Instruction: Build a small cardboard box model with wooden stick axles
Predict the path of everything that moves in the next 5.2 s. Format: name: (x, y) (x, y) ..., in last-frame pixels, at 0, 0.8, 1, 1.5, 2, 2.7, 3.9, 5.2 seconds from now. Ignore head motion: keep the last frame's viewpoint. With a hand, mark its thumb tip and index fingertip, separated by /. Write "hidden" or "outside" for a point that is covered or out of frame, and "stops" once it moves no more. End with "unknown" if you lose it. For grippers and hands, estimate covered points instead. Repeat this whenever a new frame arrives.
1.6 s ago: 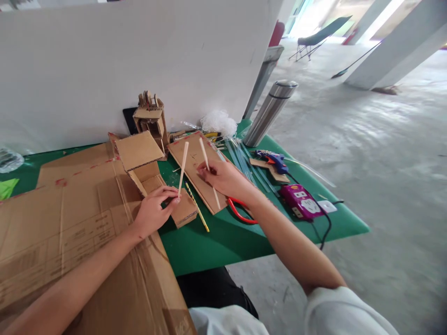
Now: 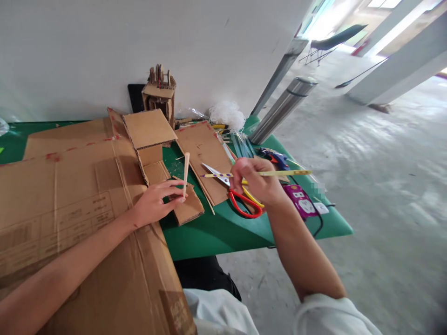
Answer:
flat wooden stick: (186, 175) (197, 167) (197, 163) (198, 160) (202, 159) stops
yellow patterned pencil: (258, 174) (235, 189) (233, 192) (229, 192) (231, 188) (231, 186) (243, 202) (242, 204)
small folded cardboard box: (188, 206) (188, 214) stops
left hand: (184, 197)/(187, 199) (184, 202)/(189, 202) (180, 197)/(184, 198) (182, 196)/(179, 198) stops
right hand: (237, 161)/(234, 178) (202, 173)/(196, 201) (189, 182)/(192, 203) (186, 188)/(198, 205) (187, 187)/(199, 204) (187, 188)/(200, 205) (189, 199)/(197, 222) (189, 200)/(199, 222)

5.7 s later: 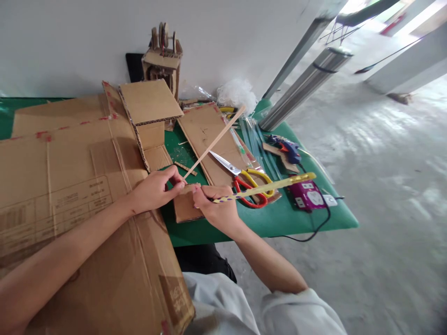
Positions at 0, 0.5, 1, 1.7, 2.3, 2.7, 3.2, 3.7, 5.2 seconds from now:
flat wooden stick: (214, 143) (213, 144) (213, 142) (179, 136) (185, 160) stops
yellow patterned pencil: (257, 191) (255, 190) (279, 163) (196, 170) (200, 179) stops
small folded cardboard box: (189, 204) (189, 204) (190, 203) (190, 203) (190, 203) (191, 204) (187, 184) (180, 178) (179, 182)
scissors with red and yellow handles: (240, 174) (240, 174) (240, 174) (240, 174) (240, 174) (240, 173) (238, 169) (238, 168) (248, 202)
left hand: (186, 185)/(180, 186) (186, 185)/(181, 186) (184, 184)/(178, 186) (174, 174)/(168, 178) (177, 178)/(165, 184) (188, 207)/(169, 223) (193, 189)/(192, 183) (184, 183)/(183, 175) (184, 189)/(183, 187)
right hand: (193, 187)/(204, 211) (193, 186)/(204, 210) (218, 167)/(223, 192) (199, 178)/(200, 171) (209, 173)/(208, 171) (251, 187)/(250, 175) (241, 185)/(243, 176) (227, 181)/(237, 169) (257, 214)/(261, 199)

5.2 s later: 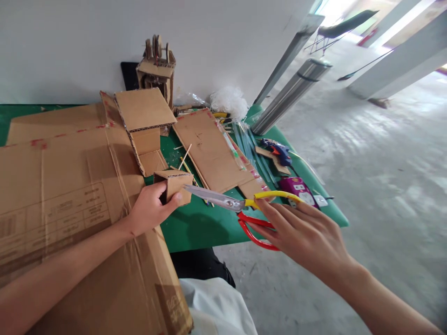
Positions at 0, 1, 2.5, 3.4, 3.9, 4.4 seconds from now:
small folded cardboard box: (175, 187) (177, 188) (177, 189) (176, 188) (179, 190) (177, 197)
scissors with red and yellow handles: (241, 206) (242, 208) (240, 220) (255, 219) (258, 210) (257, 212)
left hand: (180, 194)/(179, 191) (181, 196)/(172, 202) (182, 198)/(174, 202) (178, 196)/(175, 182) (174, 197)/(174, 181) (175, 190)/(177, 183)
right hand: (251, 217)/(254, 202) (256, 221)/(256, 203) (270, 233)/(263, 224) (277, 240)/(276, 215) (270, 232)/(273, 205) (279, 228)/(280, 208)

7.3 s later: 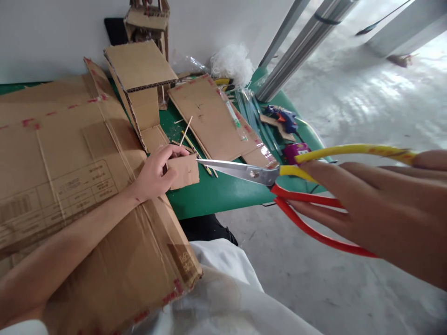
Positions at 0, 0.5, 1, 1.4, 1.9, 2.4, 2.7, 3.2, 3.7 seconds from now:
small folded cardboard box: (182, 171) (180, 176) (177, 162) (179, 167) (181, 171) stops
scissors with red and yellow handles: hidden hidden (276, 182) (264, 185) (260, 182) (254, 187) (253, 186) stops
left hand: (176, 169)/(185, 157) (187, 163)/(192, 164) (191, 178)/(187, 151) (183, 185)/(195, 152) (184, 188)/(189, 155) stops

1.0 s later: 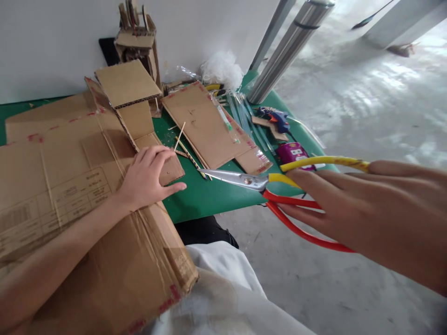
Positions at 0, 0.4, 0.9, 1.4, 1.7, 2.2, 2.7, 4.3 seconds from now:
small folded cardboard box: (168, 168) (171, 173) (173, 177) stops
scissors with red and yellow handles: (262, 183) (247, 187) (244, 184) (238, 190) (237, 189) (235, 188) (235, 188) (232, 193)
left hand: (183, 183)/(177, 157) (176, 189)/(185, 159) stops
right hand: (304, 193)/(294, 185) (282, 192)/(272, 188) (276, 187)/(268, 180) (294, 191)/(264, 188) (290, 191)/(262, 188) (289, 191)/(260, 185) (290, 193)/(260, 184) (298, 199)/(260, 196)

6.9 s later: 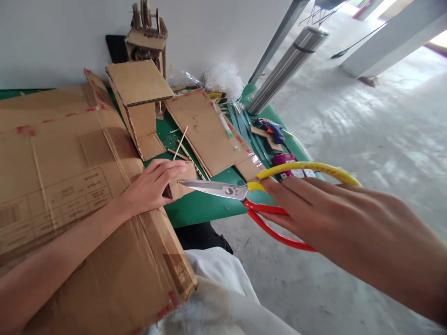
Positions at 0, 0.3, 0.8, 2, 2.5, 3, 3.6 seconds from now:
scissors with red and yellow handles: (242, 193) (240, 193) (240, 198) (261, 174) (246, 183) (243, 182) (243, 180)
left hand: (178, 193)/(187, 171) (181, 195)/(186, 168) (179, 195)/(187, 176) (178, 192)/(176, 184) (181, 197)/(171, 182) stops
right hand: (310, 196)/(268, 190) (297, 198)/(267, 192) (308, 210)/(268, 199) (271, 187)/(278, 172) (255, 191)/(258, 179) (249, 191)/(253, 182) (250, 190)/(253, 179)

